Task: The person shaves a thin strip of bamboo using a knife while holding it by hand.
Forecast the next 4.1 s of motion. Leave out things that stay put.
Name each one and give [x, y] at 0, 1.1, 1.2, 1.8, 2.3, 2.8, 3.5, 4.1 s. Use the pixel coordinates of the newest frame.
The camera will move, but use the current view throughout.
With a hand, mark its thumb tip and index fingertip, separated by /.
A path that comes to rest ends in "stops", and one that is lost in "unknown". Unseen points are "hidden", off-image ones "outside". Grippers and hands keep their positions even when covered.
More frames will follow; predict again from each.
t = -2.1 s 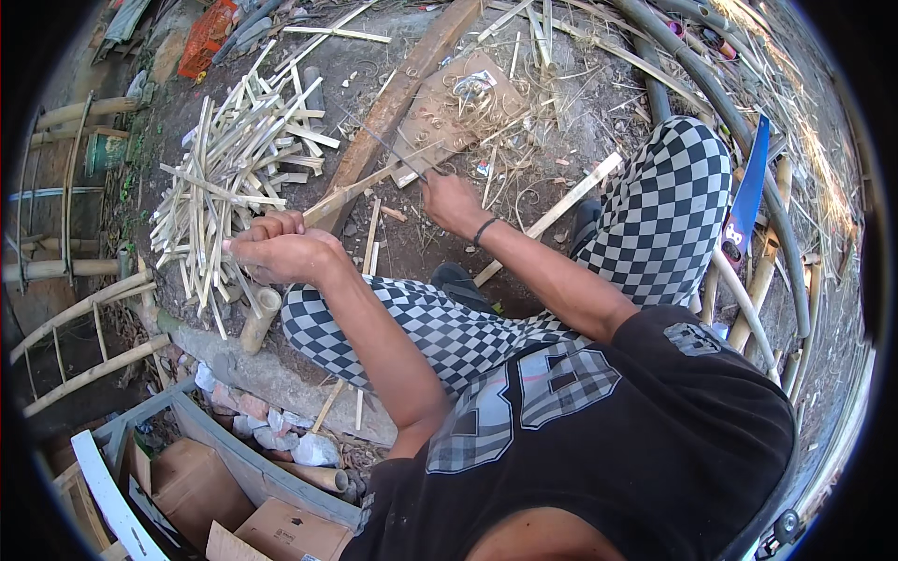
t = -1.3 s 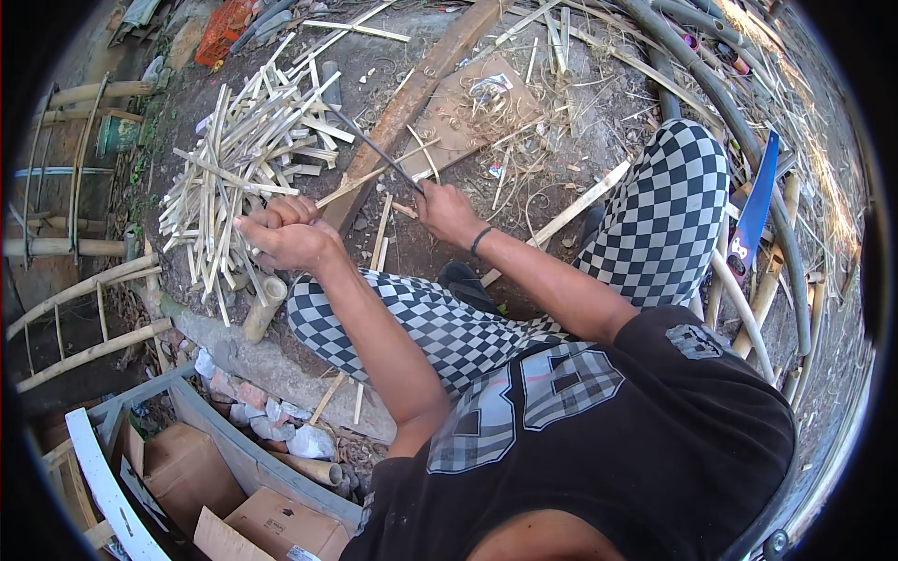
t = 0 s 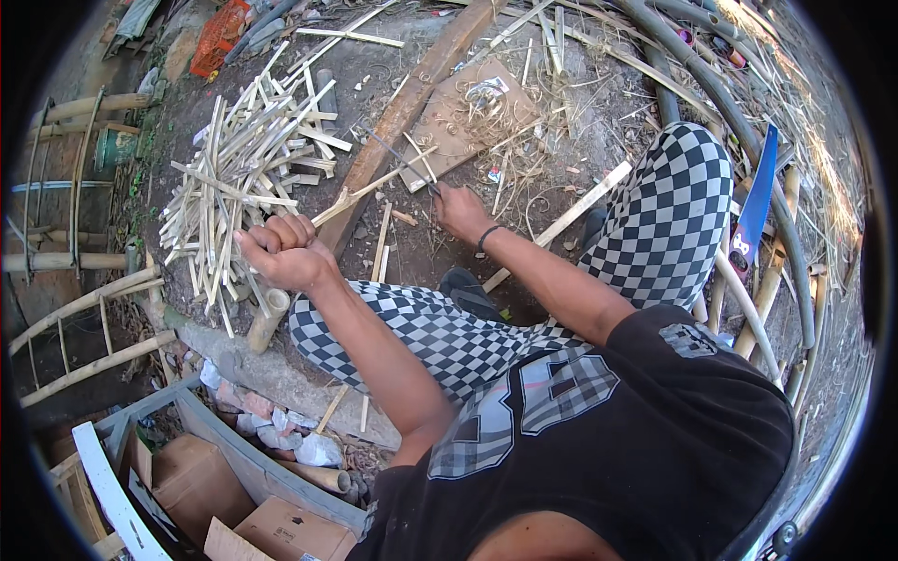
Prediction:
long dark-bladed knife: [411, 168] [405, 177] [433, 176] [439, 169] [404, 158] [379, 183] [409, 172] [457, 166]
left hand: [232, 234]/[273, 251] [237, 238]/[273, 257] [236, 231]/[274, 250] [239, 231]/[278, 252] [249, 223]/[274, 254] [250, 231]/[276, 262] [251, 223]/[279, 254] [241, 229]/[286, 249]
right hand: [438, 195]/[443, 194] [434, 199]/[441, 202] [457, 198]/[458, 197] [458, 208]/[464, 208] [432, 187]/[437, 187] [422, 200]/[426, 198] [440, 199]/[441, 196] [478, 201]/[481, 197]

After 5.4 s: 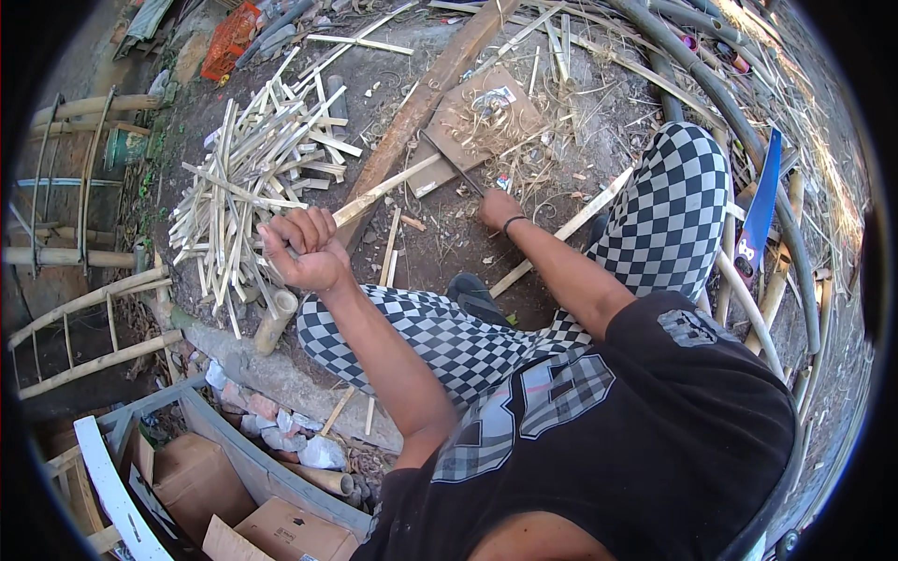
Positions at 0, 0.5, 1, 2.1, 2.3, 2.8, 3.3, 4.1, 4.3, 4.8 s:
thin bamboo strip: [368, 199] [362, 203] [355, 207] [353, 213] [352, 217] [357, 212] [358, 208] [353, 215] [359, 215] [361, 215]
long dark-bladed knife: [460, 173] [460, 198] [465, 202] [439, 167] [404, 184] [463, 179] [453, 175] [435, 178] [450, 176] [415, 176]
left hand: [249, 230]/[297, 248] [239, 269]/[298, 240] [237, 253]/[284, 246] [240, 263]/[279, 267] [235, 273]/[273, 279] [239, 263]/[272, 270] [239, 246]/[279, 260] [250, 240]/[281, 264] [269, 238]/[291, 266] [278, 243]/[297, 272]
right hand: [478, 201]/[485, 208] [453, 210]/[455, 220] [454, 224]/[465, 234] [452, 206]/[464, 206] [438, 218]/[448, 209] [473, 212]/[486, 213] [464, 214]/[477, 215] [457, 222]/[467, 224] [462, 211]/[472, 217] [440, 221]/[449, 224]

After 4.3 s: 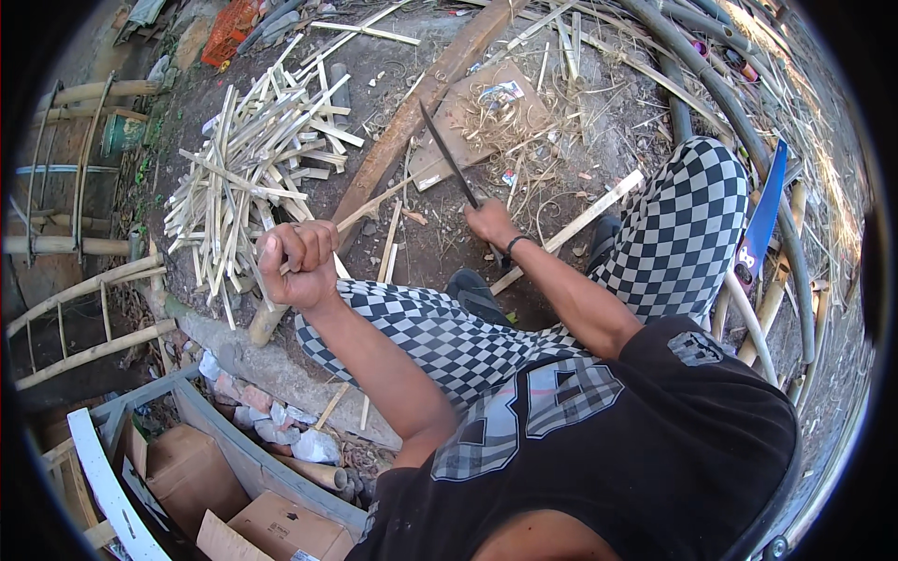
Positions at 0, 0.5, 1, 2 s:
long dark-bladed knife: [455, 168] [419, 167] [401, 184] [445, 168]
left hand: [267, 232]/[290, 262] [277, 239]/[296, 269] [258, 239]/[282, 266] [248, 230]/[278, 248]
right hand: [466, 205]/[476, 211] [444, 215]/[453, 218] [440, 221]/[448, 218] [461, 209]/[468, 209]

